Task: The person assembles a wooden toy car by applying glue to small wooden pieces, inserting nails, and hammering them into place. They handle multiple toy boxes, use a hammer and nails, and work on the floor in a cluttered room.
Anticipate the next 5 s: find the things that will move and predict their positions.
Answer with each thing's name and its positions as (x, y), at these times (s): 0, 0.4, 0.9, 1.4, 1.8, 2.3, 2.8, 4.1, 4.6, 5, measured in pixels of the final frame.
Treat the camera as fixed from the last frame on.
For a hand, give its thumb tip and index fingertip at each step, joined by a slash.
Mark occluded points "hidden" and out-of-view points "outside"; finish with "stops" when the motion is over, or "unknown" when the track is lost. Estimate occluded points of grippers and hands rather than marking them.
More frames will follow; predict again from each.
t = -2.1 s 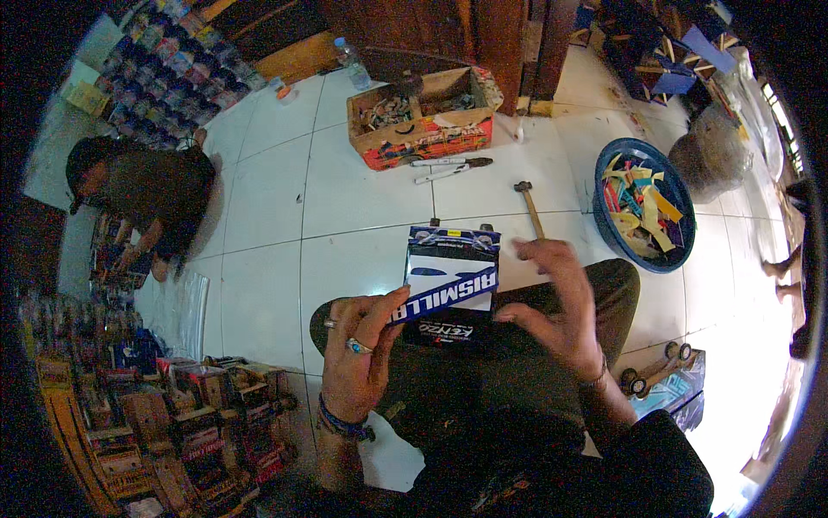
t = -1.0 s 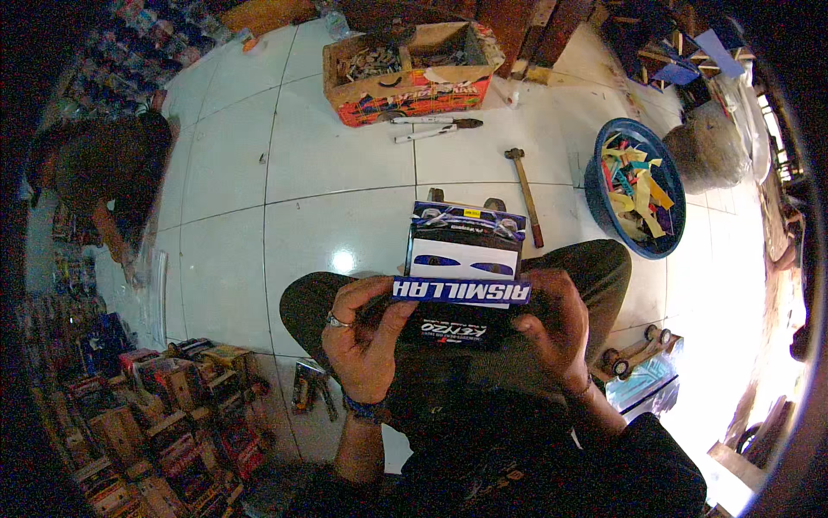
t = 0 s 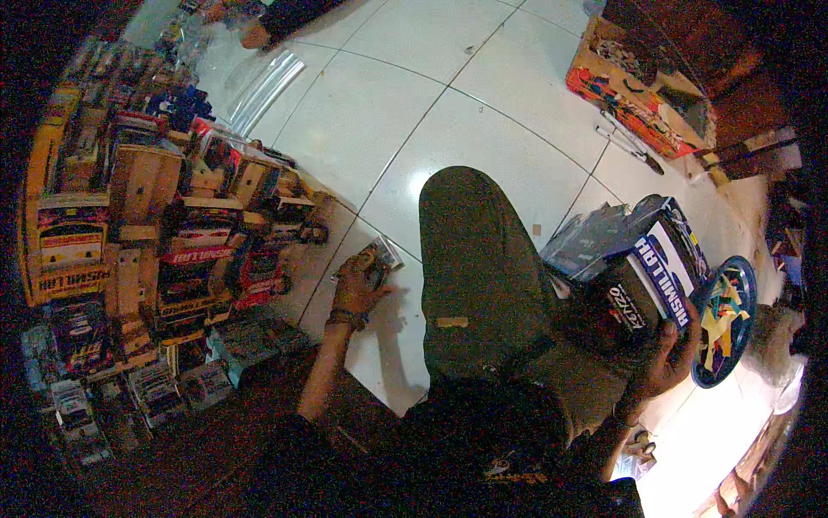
blue BISMILLAH strip: (664, 281) (650, 291) (652, 314) (649, 320) (649, 321) (649, 324) (649, 324) (654, 326) (657, 323) (645, 308)
metal staple gun with yellow grip: (373, 262) (364, 263) (374, 205) (537, 274) (543, 289) (543, 277) (542, 283) (545, 287) (550, 283) (492, 289)
left hand: (389, 276)/(379, 256) (366, 282)/(360, 266) (347, 247)/(348, 224) (525, 307)/(530, 274) (518, 310)/(487, 293) (543, 298)/(524, 297) (556, 299)/(546, 299) (546, 295)/(530, 303) (559, 291)/(539, 307) (497, 313)/(494, 297)
right hand: (671, 318)/(682, 302) (662, 331)/(674, 314) (661, 353)/(678, 332) (664, 363)/(673, 345) (665, 363)/(675, 345) (663, 366)/(674, 347) (660, 367)/(676, 344) (664, 365)/(680, 347) (661, 364)/(679, 344) (722, 319)/(727, 286)

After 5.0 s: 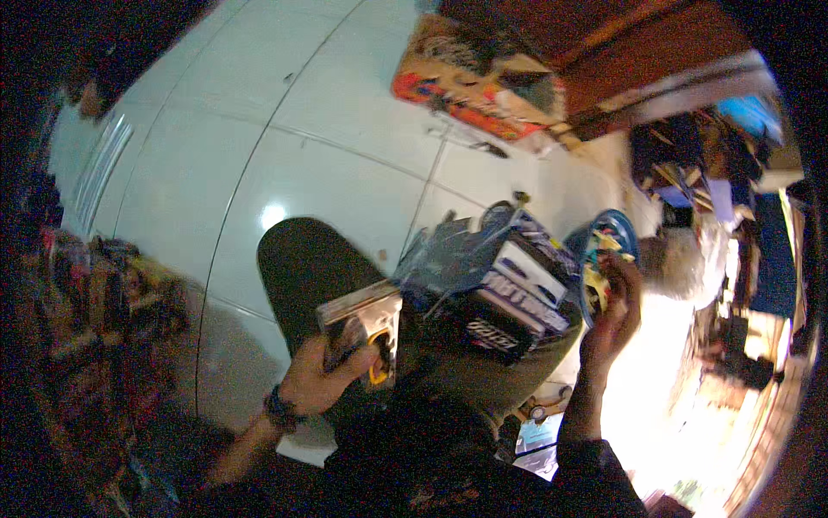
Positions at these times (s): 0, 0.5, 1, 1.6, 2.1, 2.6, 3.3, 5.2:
blue and black wooden toy bus: (492, 282) (509, 259) (533, 275) (551, 281) (554, 288) (556, 284) (547, 290) (563, 309)
blue BISMILLAH strip: (523, 302) (506, 253) (552, 258) (580, 256) (576, 259) (583, 264) (573, 274) (574, 307)
metal staple gun with yellow grip: (362, 330) (345, 273) (479, 242) (531, 224) (529, 225) (540, 225) (519, 229) (452, 304)
left hand: (375, 352)/(368, 335) (371, 295)/(332, 254) (513, 302)/(486, 241) (549, 276)/(535, 240) (545, 278)/(526, 242) (551, 276)/(532, 241) (531, 284)/(516, 245) (451, 301)/(442, 301)
right hand: (608, 290)/(606, 255) (553, 255)/(547, 258) (582, 319)/(541, 325) (619, 319)/(606, 311) (604, 270)/(589, 248) (593, 264)/(573, 249) (579, 278)/(563, 265) (594, 305)/(585, 291)

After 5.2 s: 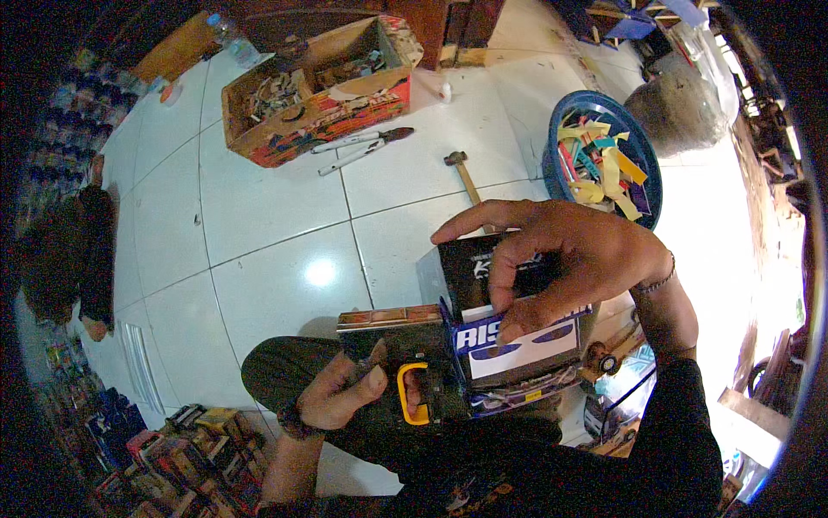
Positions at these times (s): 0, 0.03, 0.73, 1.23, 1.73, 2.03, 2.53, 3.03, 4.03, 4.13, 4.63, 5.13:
blue and black wooden toy bus: (510, 326) (510, 326) (509, 320) (515, 314) (502, 314) (501, 315) (500, 314) (499, 311) (496, 319) (493, 322) (497, 313) (485, 308)
blue BISMILLAH strip: (517, 324) (518, 324) (526, 321) (531, 312) (512, 315) (512, 320) (514, 322) (513, 315) (518, 342) (515, 345) (502, 326) (490, 303)
metal staple gun with yellow grip: (399, 363) (400, 363) (400, 363) (400, 355) (384, 350) (386, 355) (390, 362) (388, 351) (382, 357) (381, 358) (362, 355) (376, 361)
left hand: (383, 372)/(398, 356) (385, 372)/(399, 357) (388, 376)/(398, 325) (388, 372)/(395, 328) (359, 358)/(379, 331) (373, 377)/(382, 337) (384, 370)/(391, 352) (385, 362)/(399, 335) (364, 380)/(384, 329) (363, 373)/(381, 336) (358, 409)/(370, 333) (397, 405)/(389, 341)
right hand: (516, 343)/(511, 311) (516, 343)/(511, 310) (630, 239)/(537, 270) (638, 305)/(531, 275) (546, 337)/(528, 291) (547, 340)/(527, 294) (554, 347)/(530, 296) (556, 347)/(532, 288) (546, 364)/(540, 313) (549, 369)/(541, 315) (525, 353)/(530, 295) (502, 331)/(517, 288)

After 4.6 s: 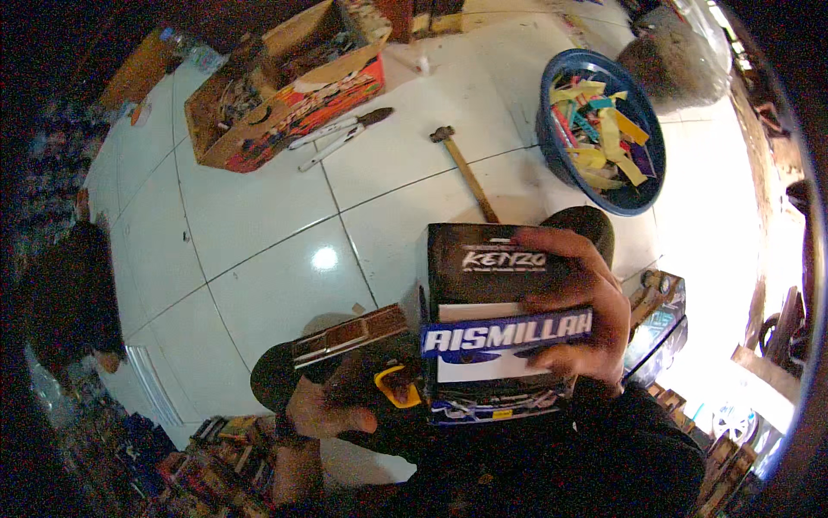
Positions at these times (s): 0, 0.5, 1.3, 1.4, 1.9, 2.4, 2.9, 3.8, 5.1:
blue and black wooden toy bus: (499, 321) (486, 317) (488, 322) stops
blue BISMILLAH strip: (506, 334) (491, 311) (507, 341) (508, 341) (508, 339) (508, 345) (502, 345) (518, 341) (486, 318)
metal staple gun with yellow grip: (365, 365) (381, 366) (392, 380) (394, 381) (400, 377) (390, 378) (388, 379) (407, 382) (380, 374)
left hand: (367, 423)/(371, 340) (408, 409)/(392, 344) (402, 412)/(396, 355) (404, 410)/(399, 354) (401, 392)/(399, 352) (395, 404)/(392, 351) (393, 400)/(399, 363) (416, 390)/(401, 346) (402, 400)/(384, 362)
right hand: (533, 362)/(535, 298) (506, 340)/(520, 291) (527, 366)/(531, 300) (528, 366)/(534, 299) (536, 367)/(537, 297) (535, 368)/(534, 304) (525, 368)/(526, 306) (541, 368)/(538, 294) (536, 361)/(503, 237)

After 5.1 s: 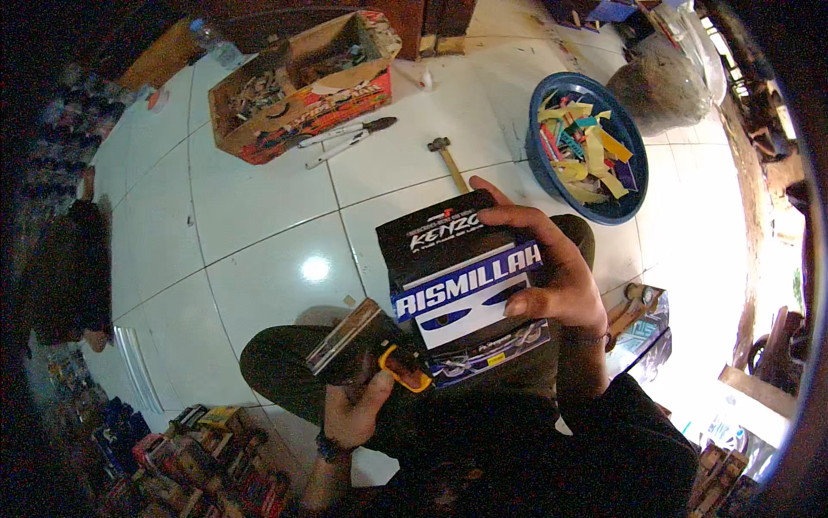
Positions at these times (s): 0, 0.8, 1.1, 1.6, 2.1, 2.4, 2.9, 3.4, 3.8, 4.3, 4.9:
blue and black wooden toy bus: (466, 287) (470, 290) (474, 288) (481, 263) (449, 249) (434, 231) (406, 205) (331, 244) (367, 255) (375, 263) (375, 263)
blue BISMILLAH strip: (467, 281) (496, 288) (501, 281) (504, 250) (434, 148) (397, 127) (352, 96) (245, 207) (290, 265) (304, 272) (304, 272)
metal staple gun with yellow grip: (366, 352) (426, 359) (446, 339) (430, 301) (384, 267) (358, 237) (327, 211) (235, 301) (227, 396) (313, 399) (292, 406)
left hand: (386, 379)/(371, 342) (405, 372)/(406, 321) (417, 358)/(417, 341) (404, 319)/(429, 336) (423, 311)/(406, 299) (427, 268)/(385, 252) (375, 215)/(333, 206) (255, 321)/(239, 301) (209, 406)/(214, 392) (319, 395)/(297, 402) (257, 388)/(246, 385)
right hand: (512, 318)/(484, 215) (534, 297)/(527, 246) (540, 283)/(535, 244) (531, 249)/(523, 217) (499, 142)/(459, 123) (481, 106)/(429, 104) (449, 185)/(420, 144) (385, 277)/(365, 175) (395, 287)/(354, 223) (298, 123)/(273, 107) (308, 20)/(310, 13)

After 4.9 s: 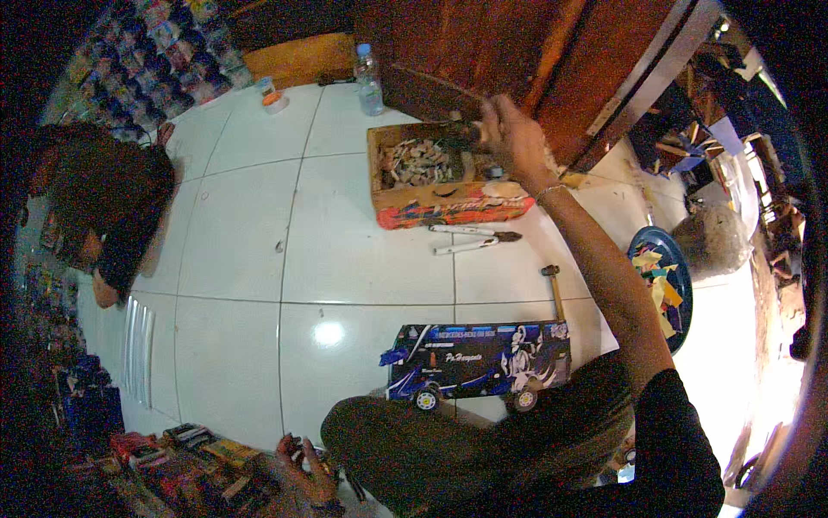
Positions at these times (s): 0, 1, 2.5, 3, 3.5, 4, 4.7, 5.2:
blue and black wooden toy bus: (479, 363) (498, 362) (494, 356) stops
wooden-handled hammer: (556, 293) (556, 293) (556, 293) (556, 293) (556, 293) (564, 282) (559, 343) (468, 385)
small wooden piece: hidden hidden (465, 401) (463, 407) (379, 359) (393, 355) (398, 352) (402, 353)
left hand: (306, 442)/(292, 436) (453, 341)/(420, 320) (460, 406)/(465, 406) (465, 407)/(468, 406) (398, 360)/(381, 353) (395, 353)/(386, 348) (396, 350)/(391, 350) (402, 351)/(395, 352)
right hand: (490, 116)/(491, 109) (485, 148)/(487, 149) (489, 403)/(471, 391) (484, 402)/(463, 394) (558, 284)/(558, 278) (560, 287)/(566, 283) (558, 353)/(557, 327) (491, 388)/(481, 358)

